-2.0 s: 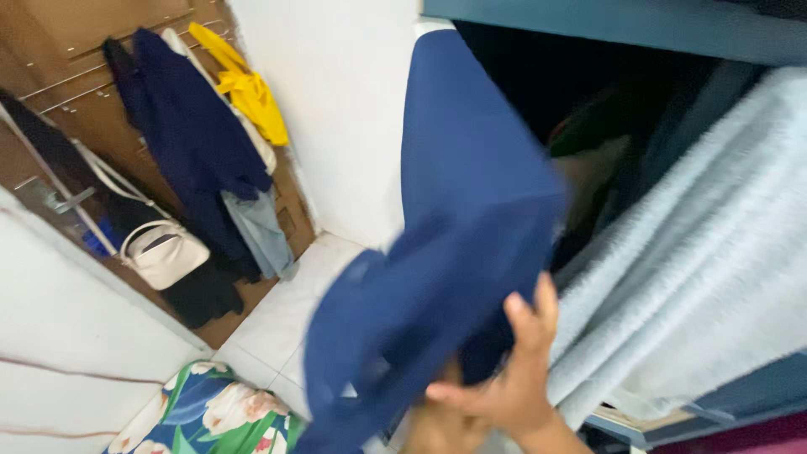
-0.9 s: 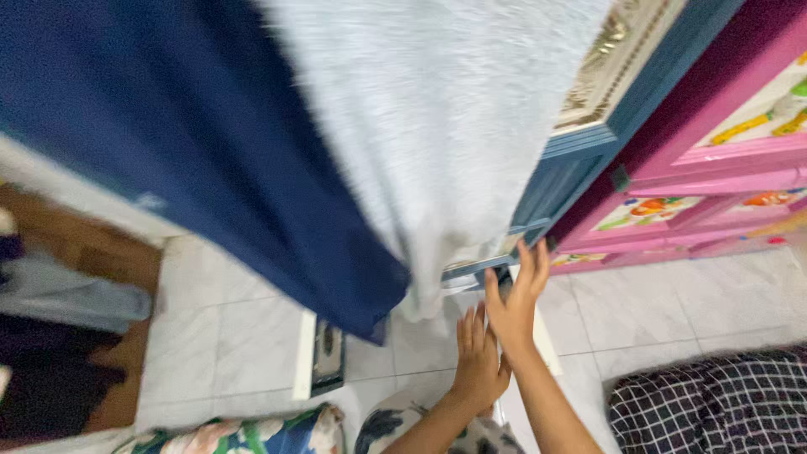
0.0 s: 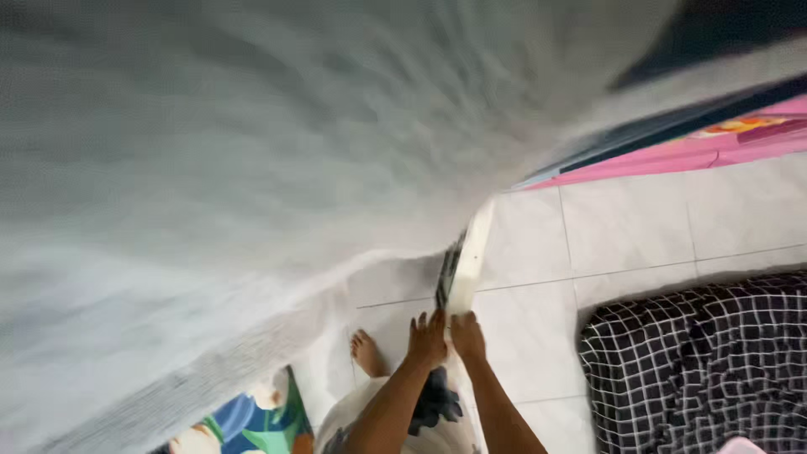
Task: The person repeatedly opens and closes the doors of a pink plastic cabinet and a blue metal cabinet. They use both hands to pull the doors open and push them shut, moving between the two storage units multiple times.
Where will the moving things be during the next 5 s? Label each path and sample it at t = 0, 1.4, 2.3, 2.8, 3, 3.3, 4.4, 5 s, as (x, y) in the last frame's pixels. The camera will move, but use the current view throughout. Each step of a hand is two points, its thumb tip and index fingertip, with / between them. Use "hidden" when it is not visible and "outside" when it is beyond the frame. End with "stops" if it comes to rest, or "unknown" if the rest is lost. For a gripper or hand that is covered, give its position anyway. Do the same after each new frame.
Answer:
blue cabinet door draped with pale towel: (303, 151) (303, 151) (303, 151) (303, 151) (303, 151) hidden hidden (580, 310)
small blue and cream cabinet door: hidden (237, 271) (252, 286) stops
small blue and cream cabinet door: (464, 262) hidden hidden (420, 436) stops
left hand: (447, 344)/(443, 310) (267, 327)/(253, 327) (314, 319)/(318, 308) unknown
right hand: (450, 326)/(468, 322) (281, 311)/(266, 306) (328, 330)/(314, 317) unknown

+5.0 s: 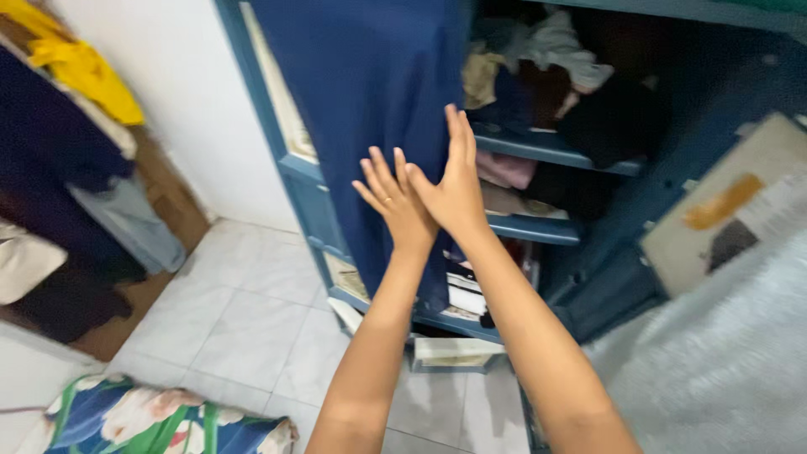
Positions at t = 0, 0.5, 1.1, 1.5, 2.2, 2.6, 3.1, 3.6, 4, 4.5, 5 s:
blue cabinet door draped with navy cloth: (366, 145) (335, 176) (159, 206) (168, 305) stops
small blue and cream cabinet door: (347, 318) (347, 318) (347, 318) (347, 318) (347, 318) (347, 318) (347, 318) (326, 336) (287, 338) (349, 361) (349, 361)
small blue and cream cabinet door: (456, 353) (456, 353) (456, 353) (456, 353) (454, 367) (456, 389) (463, 407) (494, 423) stops
left hand: (424, 176)/(391, 149) (359, 248)/(300, 232) (104, 311)/(33, 315) (290, 328)/(274, 315) (400, 397)/(403, 375) (394, 409)/(400, 392) (382, 406)/(392, 390) (369, 402)/(372, 388) (297, 431)/(295, 413) (355, 444)/(359, 425) outside/(524, 426)
right hand: (411, 167)/(453, 105) (321, 251)/(348, 195) (57, 332)/(14, 298) (262, 323)/(251, 296) (413, 373)/(418, 360) (403, 402)/(407, 399) outside (368, 396)/(372, 387) (294, 439)/(301, 415) (358, 433)/(356, 427) (525, 444)/(523, 438)

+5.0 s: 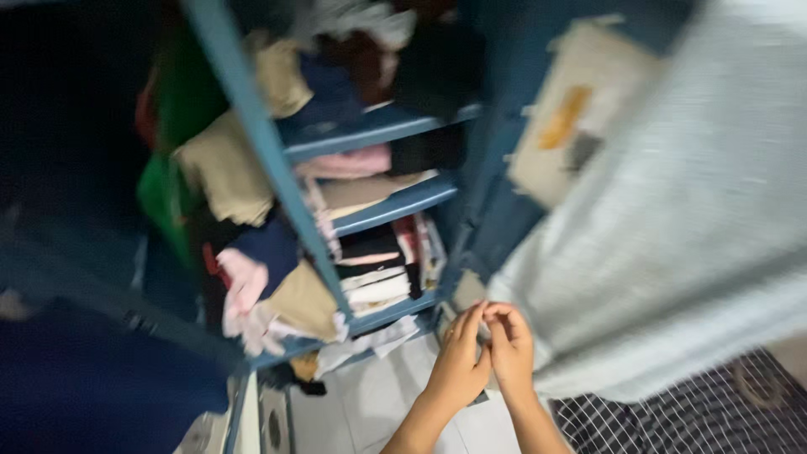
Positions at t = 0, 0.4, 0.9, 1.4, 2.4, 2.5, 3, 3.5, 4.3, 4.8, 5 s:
blue cabinet door draped with navy cloth: (107, 385) (107, 385) (107, 385) (107, 385) outside outside (45, 390) (212, 263) outside stops
blue cabinet door draped with pale towel: (643, 214) (701, 157) (698, 132) (493, 125) (431, 194) stops
small blue and cream cabinet door: (448, 330) (448, 330) (448, 330) (448, 330) (448, 330) (448, 330) (448, 330) (448, 330) (448, 330) (441, 365) (442, 364)
left hand: (487, 345)/(482, 300) (669, 258)/(672, 197) (742, 289)/(694, 197) (420, 171)/(367, 147) outside outside outside (263, 450)/(179, 418) (434, 397)/(408, 368) (449, 419)/(448, 390) (462, 418)/(474, 395)
right hand: (492, 316)/(487, 313) (731, 212)/outside (632, 269)/(666, 236) (407, 213)/(404, 170) outside/(115, 449) outside outside (254, 298)/(251, 238) (412, 339)/(445, 303) (468, 398)/(483, 382) (477, 405)/(480, 406)

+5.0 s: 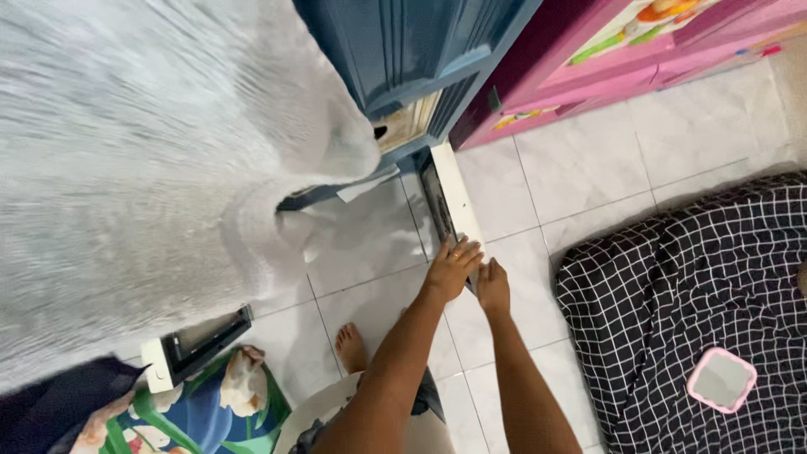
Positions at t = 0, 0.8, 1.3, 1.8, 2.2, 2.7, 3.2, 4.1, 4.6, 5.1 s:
small blue and cream cabinet door: (195, 349) (223, 372) (205, 317) (245, 289) (282, 265) (275, 285) (254, 354) hidden hidden hidden
small blue and cream cabinet door: (450, 208) hidden hidden hidden hidden hidden (401, 172) stops
left hand: (458, 275)/(480, 253) (298, 338)/(269, 316) (241, 376)/(212, 379) (385, 312)/(356, 296) (360, 302)/(341, 288) (363, 314)/(350, 293) (553, 339)/(553, 289) unknown
right hand: (480, 264)/(483, 262) (353, 257)/(347, 246) (258, 360)/(241, 349) (348, 284)/(340, 277) (363, 262)/(339, 258) (355, 292)/(350, 282) (578, 323)/(561, 302) unknown

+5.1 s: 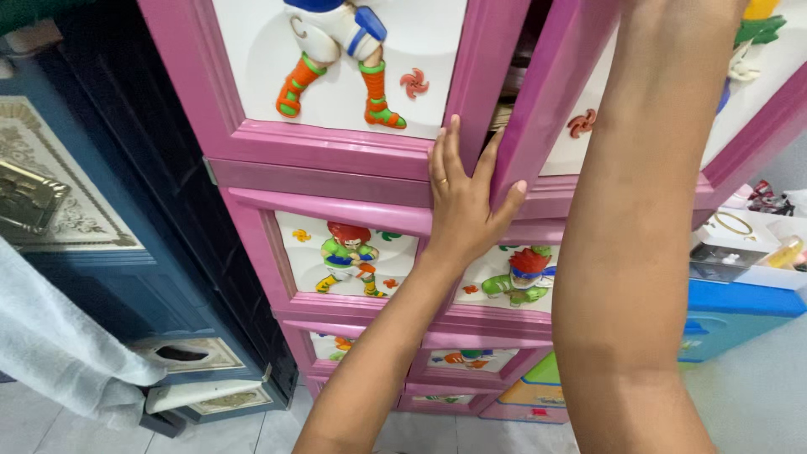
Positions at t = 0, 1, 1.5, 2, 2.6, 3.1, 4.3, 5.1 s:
large pink cabinet door: (334, 76) (353, 82) (262, 181) (215, 267) stops
large pink cabinet door: (656, 88) (738, 167) (738, 167) (738, 167) (738, 167) (738, 167) hidden hidden
pink cabinet door with cartoon panel: (343, 256) (343, 256) (343, 256) (343, 256) (343, 256) (340, 254) (301, 297) (263, 287)
pink cabinet door with cartoon panel: (517, 275) (517, 275) (517, 275) (517, 275) (548, 272) (621, 318) (636, 341) (636, 341)
pink cabinet door with cartoon panel: (470, 358) (470, 358) (470, 358) (470, 358) (470, 358) (470, 358) (470, 358) (486, 350)
left hand: (517, 184)/(492, 135) (460, 213)/(434, 161) (314, 302)/(290, 287) (445, 253)/(436, 215) (443, 244)/(453, 210) (453, 230)/(464, 208) (498, 387)/(499, 350) (404, 352)/(406, 351)
right hand: outside (454, 123)/(498, 96) (358, 319)/(385, 251) (472, 239)/(473, 203) (477, 241)/(472, 216) (514, 419)/(528, 385) (404, 349)/(390, 341) (427, 323)/(431, 324)

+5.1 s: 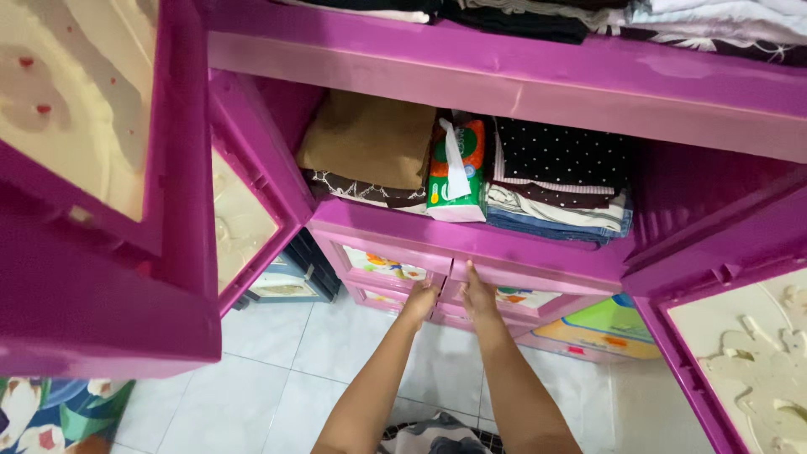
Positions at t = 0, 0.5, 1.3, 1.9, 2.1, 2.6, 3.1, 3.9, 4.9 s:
pink cabinet door with cartoon panel: (382, 265) (391, 264) (370, 289) (327, 321) (327, 321) (327, 321) (327, 321) (327, 321) hidden
pink cabinet door with cartoon panel: (530, 296) (546, 336) (607, 372) stops
small pink cabinet door with cartoon panel: (385, 299) (385, 299) (385, 299) (385, 299) (385, 299) (409, 287) (394, 313) (369, 323) hidden
small pink cabinet door with cartoon panel: (492, 329) (492, 329) (492, 329) (492, 329) (492, 329) (509, 304) (500, 335) (557, 374) (557, 374)
left hand: (437, 287)/(440, 285) (442, 256)/(443, 259) (399, 329)/(400, 319) (450, 363)/(434, 337) (447, 354)/(430, 347) (447, 300)/(438, 299) (427, 333)/(419, 332) (485, 327)/(490, 318) outside
right hand: (467, 261)/(472, 261) (488, 344)/(545, 340) (411, 320)/(413, 314) (442, 348)/(430, 345) (460, 337)/(454, 342) (478, 302)/(476, 305) (471, 336)/(488, 350) (493, 335)/(496, 318) outside

